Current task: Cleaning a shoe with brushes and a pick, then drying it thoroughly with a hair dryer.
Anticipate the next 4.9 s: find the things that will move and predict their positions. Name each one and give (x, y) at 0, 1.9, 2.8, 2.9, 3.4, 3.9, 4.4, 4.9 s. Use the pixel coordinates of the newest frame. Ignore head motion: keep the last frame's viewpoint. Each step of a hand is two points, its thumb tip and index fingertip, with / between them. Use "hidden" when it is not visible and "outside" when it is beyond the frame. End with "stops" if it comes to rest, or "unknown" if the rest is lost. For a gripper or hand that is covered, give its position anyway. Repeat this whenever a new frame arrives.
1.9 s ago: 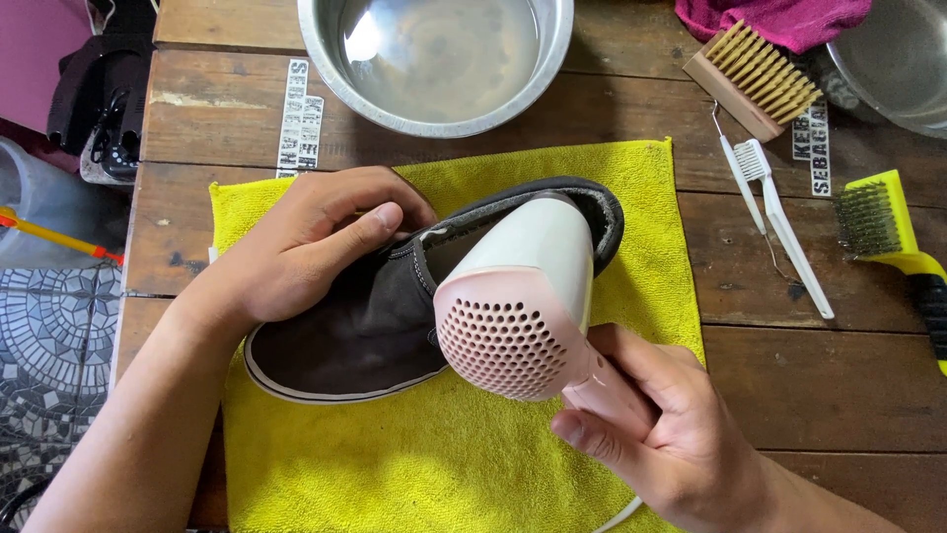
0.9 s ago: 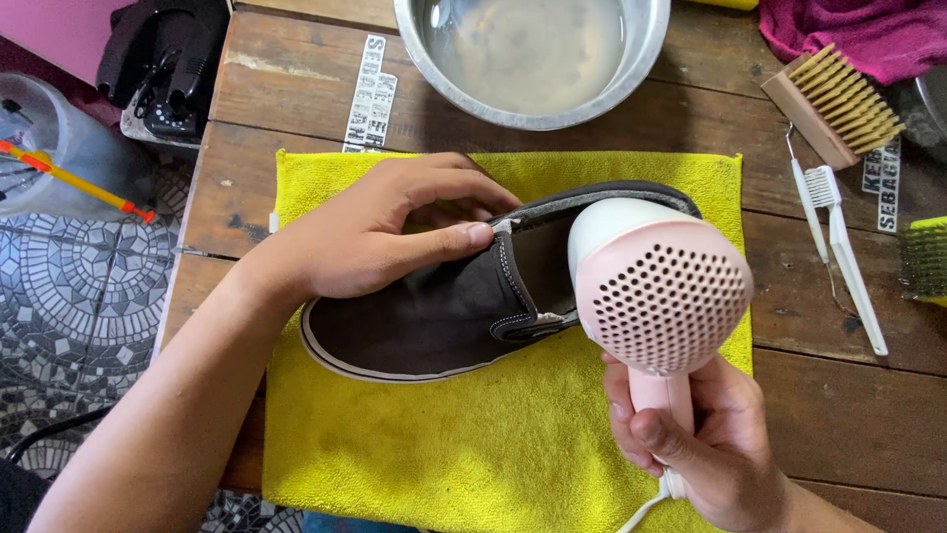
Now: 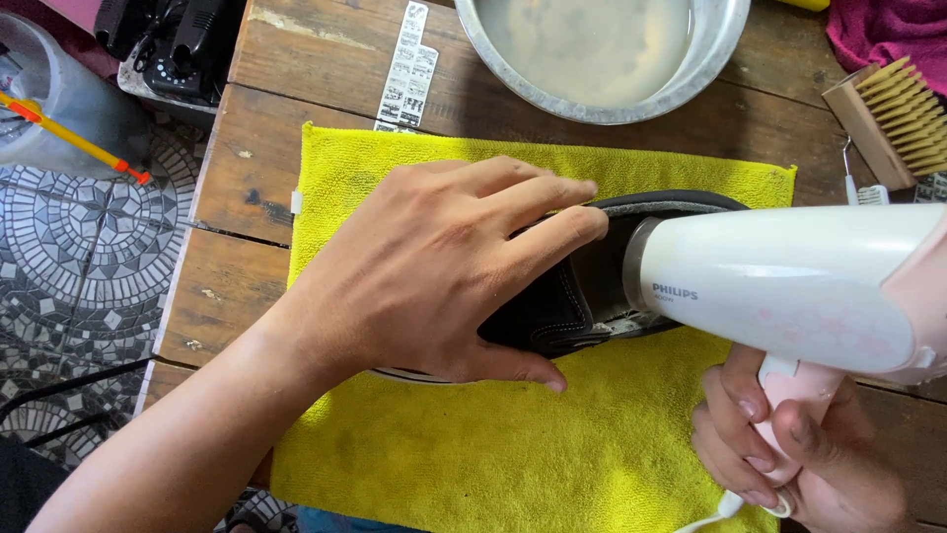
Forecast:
black slip-on canvas shoe: (550, 296) (571, 259) (540, 291) (540, 291) (540, 291) (540, 291) (536, 285) (661, 243)
white and pink hair dryer: (806, 289) (813, 403) (920, 275) (922, 252) (935, 204) (937, 200) (930, 221) outside
left hand: (581, 401)/(594, 230) (557, 349)/(585, 311) (540, 260)/(597, 182) (556, 239)/(585, 204) (536, 185)/(510, 195) (511, 188)/(479, 212) (440, 434)/(461, 238) (480, 314)/(546, 98)
right hand: (785, 424)/(753, 426) (932, 472)/(905, 482) (913, 428)/(880, 454) (923, 397)/(893, 425) (902, 310)/(889, 352) (911, 313)/(875, 358) (890, 345)/(866, 383) outside/(938, 427)

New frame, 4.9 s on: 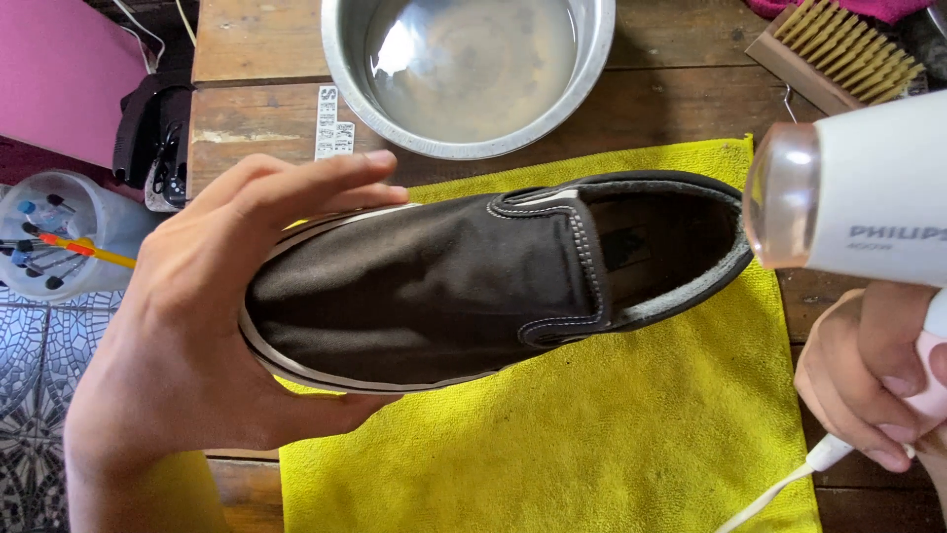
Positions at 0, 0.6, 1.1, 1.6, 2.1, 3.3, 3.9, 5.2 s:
black slip-on canvas shoe: (488, 281) (528, 264) (507, 296) (497, 316) (558, 376) (506, 290) (496, 268) (481, 303)
white and pink hair dryer: (895, 192) (850, 198) (808, 216) (786, 239) (780, 308) (907, 311) (916, 348) (732, 326)
left hand: (394, 368)/(376, 170) (408, 386)/(363, 218) (427, 361)/(422, 201) (467, 441)/(462, 240) outside/(398, 329) (177, 371)/(331, 277) (361, 289)/(410, 203) (321, 366)/(389, 282)
right hand: (928, 367)/(909, 390) (816, 359)/(800, 391) (771, 375)/(768, 400) (754, 403)/(752, 421) (736, 488)/(720, 502) (796, 469)/(738, 445) (808, 522)/(748, 471) (683, 465)/(668, 470)

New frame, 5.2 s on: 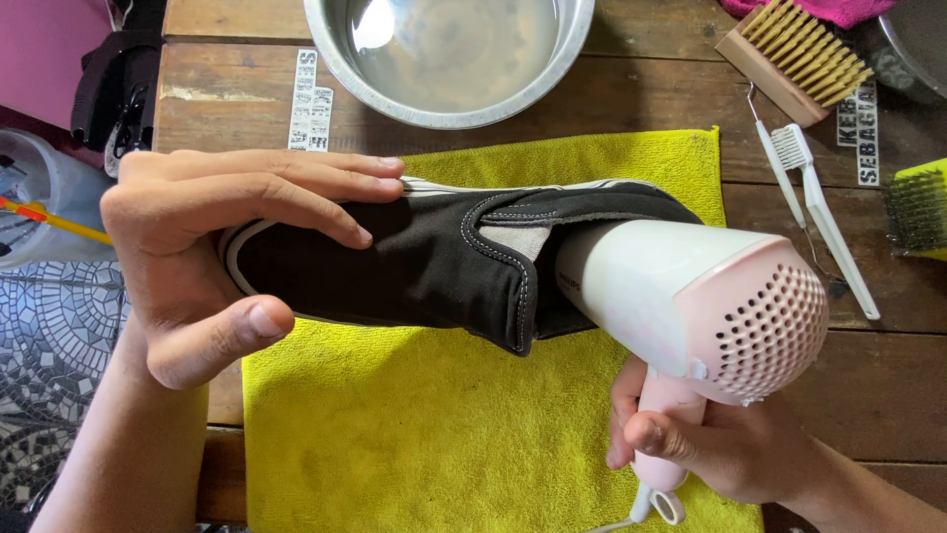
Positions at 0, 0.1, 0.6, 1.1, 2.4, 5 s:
black slip-on canvas shoe: (451, 259) (453, 260) (467, 231) (464, 233) (467, 258) (471, 252)
white and pink hair dryer: (688, 303) (691, 305) (835, 309) (836, 272) (681, 241) (668, 329)
left hand: (289, 305)/(361, 238) (301, 297)/(365, 235) (397, 265)/(397, 194) (507, 325)/(461, 146) (514, 308)/(484, 173) (469, 265)/(500, 192)
right hand: (635, 429)/(623, 438) (644, 435)/(627, 437) (756, 462)/(694, 434) (741, 379)/(697, 406) (684, 377)/(617, 356) (631, 460)/(614, 383)

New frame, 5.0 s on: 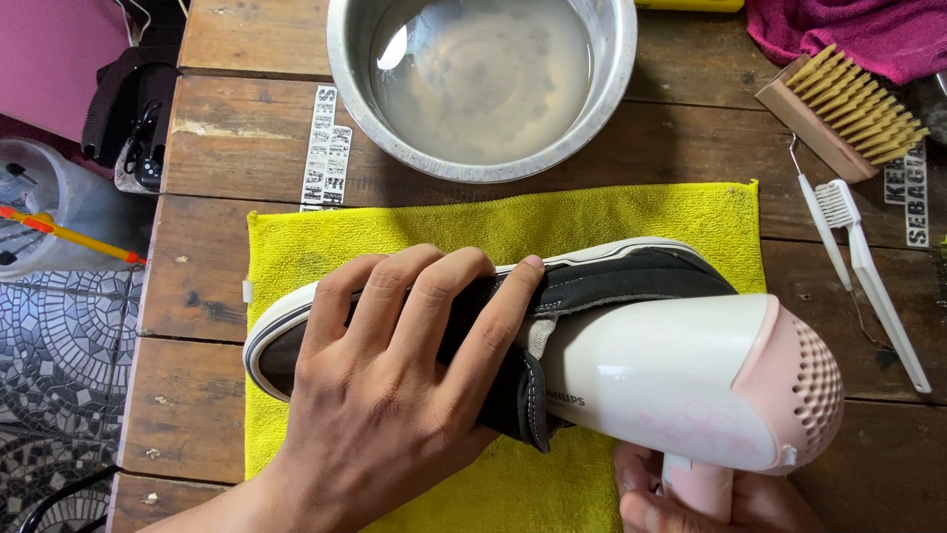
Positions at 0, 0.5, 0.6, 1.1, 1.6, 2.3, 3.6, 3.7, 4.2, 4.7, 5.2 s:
black slip-on canvas shoe: (496, 326) (497, 343) (495, 345) (489, 330) (494, 340) (491, 346) (486, 318) (489, 323) (495, 332) (492, 321) (490, 324)
white and pink hair dryer: (688, 378) (686, 365) (685, 363) (696, 340) (684, 363) (653, 359) (834, 383) (815, 384) (595, 371) (576, 358) (583, 370)
left hand: (493, 339)/(529, 262) (502, 362)/(528, 261) (508, 361)/(525, 261) (507, 365)/(519, 254) (489, 363)/(521, 259) (482, 333)/(527, 265) (525, 380)/(504, 238) (526, 382)/(507, 239) (558, 397)/(524, 255) (535, 368)/(521, 252) (508, 360)/(524, 256)
right hand: (648, 520)/(629, 431) (644, 494)/(633, 392) (639, 490)/(629, 444) (679, 505)/(648, 434) (656, 515)/(625, 487) (636, 521)/(606, 501) outside/(710, 474) outside/(687, 466) outside/(619, 468) (599, 524)/(605, 451) (603, 529)/(615, 452)

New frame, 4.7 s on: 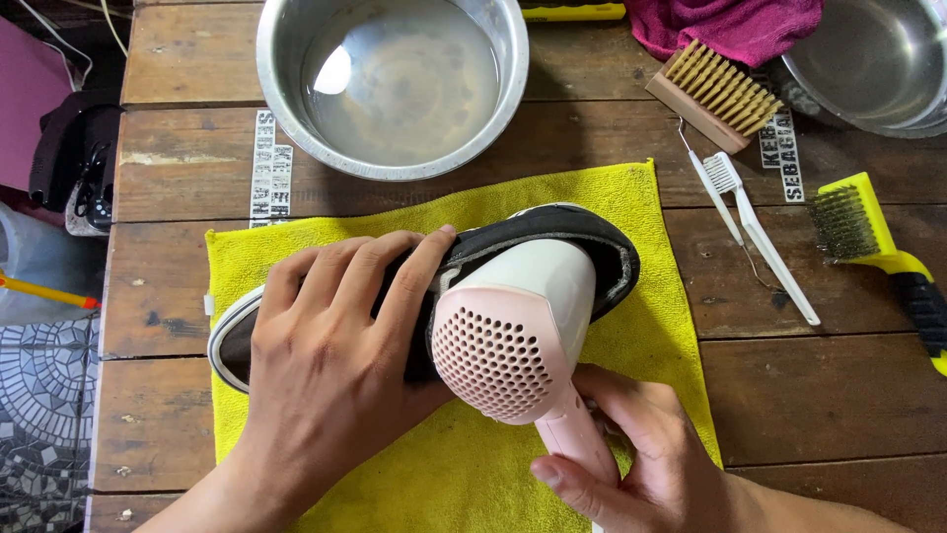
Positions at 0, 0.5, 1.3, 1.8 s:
black slip-on canvas shoe: (429, 296) (426, 298) (430, 296) (434, 277)
white and pink hair dryer: (513, 326) (521, 336) (530, 341) (772, 222)
left hand: (473, 335)/(446, 233) (448, 330)/(448, 235) (462, 332)/(452, 235) (493, 336)/(428, 200)
right hand: (543, 465)/(548, 405) (548, 470)/(555, 404) (555, 476)/(568, 405) (790, 407)/(716, 375)

